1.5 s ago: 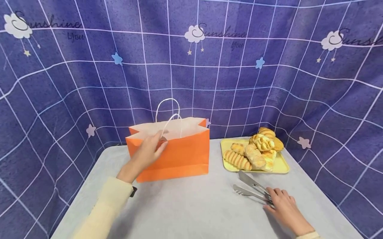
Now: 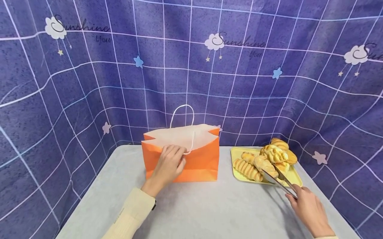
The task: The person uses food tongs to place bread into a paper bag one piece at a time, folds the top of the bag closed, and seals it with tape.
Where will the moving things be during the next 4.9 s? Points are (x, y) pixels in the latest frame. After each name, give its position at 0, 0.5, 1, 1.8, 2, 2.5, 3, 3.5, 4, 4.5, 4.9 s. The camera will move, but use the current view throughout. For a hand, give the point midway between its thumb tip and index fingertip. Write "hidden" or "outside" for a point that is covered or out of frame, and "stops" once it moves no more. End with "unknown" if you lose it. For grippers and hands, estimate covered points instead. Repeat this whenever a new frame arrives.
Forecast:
metal food tongs: (282, 183) (271, 170) (238, 138) (207, 145) (209, 145) (211, 144) (227, 147) (267, 162) (272, 179) (265, 182) (266, 185)
pale oval bread roll: (266, 166) (253, 147) (213, 121) (184, 140) (186, 141) (185, 152) hidden hidden hidden hidden hidden
left hand: (181, 155) (180, 153) (182, 159) (180, 162) (179, 161) (180, 162) (181, 163) (181, 165) (181, 164) (177, 167) (177, 168)
right hand: (284, 193) (276, 177) (240, 147) (213, 150) (214, 152) (217, 150) (232, 153) (271, 171) (273, 184) (270, 190) (271, 192)

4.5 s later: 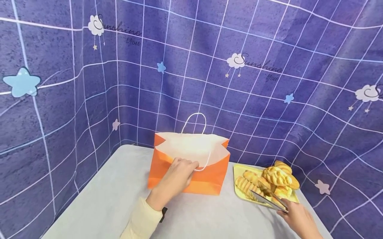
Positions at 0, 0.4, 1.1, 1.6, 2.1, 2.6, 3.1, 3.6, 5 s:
metal food tongs: (271, 200) (271, 202) (269, 201) (267, 200) (267, 194) (268, 188) (271, 184) (275, 178) (243, 164)
ridged spiral bread: (249, 189) (249, 190) (247, 189) (247, 188) (247, 181) (244, 172) (246, 166) (248, 157) (218, 144)
right hand: (275, 208) (276, 211) (272, 211) (272, 209) (274, 204) (273, 197) (277, 193) (281, 188) (248, 175)

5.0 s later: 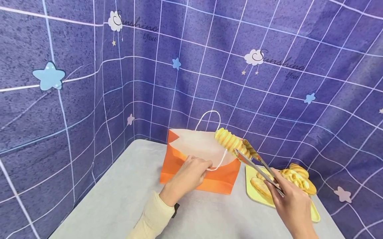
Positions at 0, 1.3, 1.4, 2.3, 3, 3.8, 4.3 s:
metal food tongs: (259, 165) (253, 163) (258, 161) (277, 187) (282, 195) (284, 203) (290, 199)
ridged spiral bread: (232, 143) (221, 161) stops
oval baguette slice: (261, 188) (261, 188) (261, 188) (261, 188) (261, 188) (269, 189) (274, 184)
right hand: (264, 176) (257, 171) (262, 172) (281, 197) (285, 206) (286, 212) (292, 210)

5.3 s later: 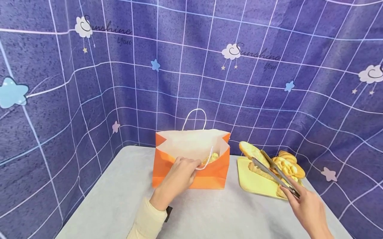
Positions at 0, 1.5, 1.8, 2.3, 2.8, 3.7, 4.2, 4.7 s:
metal food tongs: (276, 173) (262, 158) (252, 156) (240, 154) (233, 157) (246, 160) (264, 168) (286, 185)
oval baguette slice: (254, 155) (234, 135) (226, 134) (213, 135) (206, 140) hidden hidden hidden
right hand: (280, 183) (265, 168) (256, 165) (242, 163) (234, 164) (249, 170) (265, 176) (287, 195)

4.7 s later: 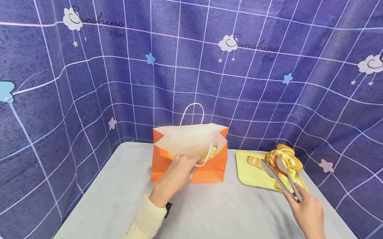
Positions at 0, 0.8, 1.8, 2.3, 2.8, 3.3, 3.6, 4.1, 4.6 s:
metal food tongs: (284, 179) (296, 191) (293, 190) (297, 192) (305, 187) (301, 181) (296, 177) (287, 168) (262, 157)
chunky yellow bread: (284, 181) (284, 181) (287, 179) (288, 180) (295, 169) (292, 156) (284, 150) (270, 135) (243, 127)
right hand: (284, 189) (298, 203) (292, 206) (298, 204) (305, 200) (303, 193) (298, 188) (286, 177) (262, 167)

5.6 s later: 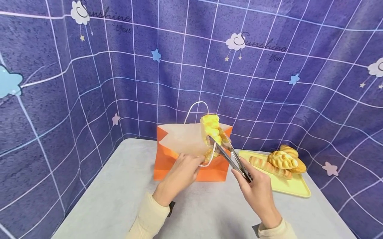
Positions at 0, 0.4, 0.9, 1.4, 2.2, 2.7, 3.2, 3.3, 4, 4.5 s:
metal food tongs: (230, 157) (227, 157) (226, 160) (232, 162) (281, 166) (299, 177) (300, 178) (300, 179) (292, 174) (292, 175)
chunky yellow bread: (211, 129) (208, 132) (208, 140) (208, 158) stops
right hand: (231, 164) (227, 165) (227, 168) (234, 171) (282, 176) (297, 186) (299, 187) (298, 186) (291, 182) (291, 183)

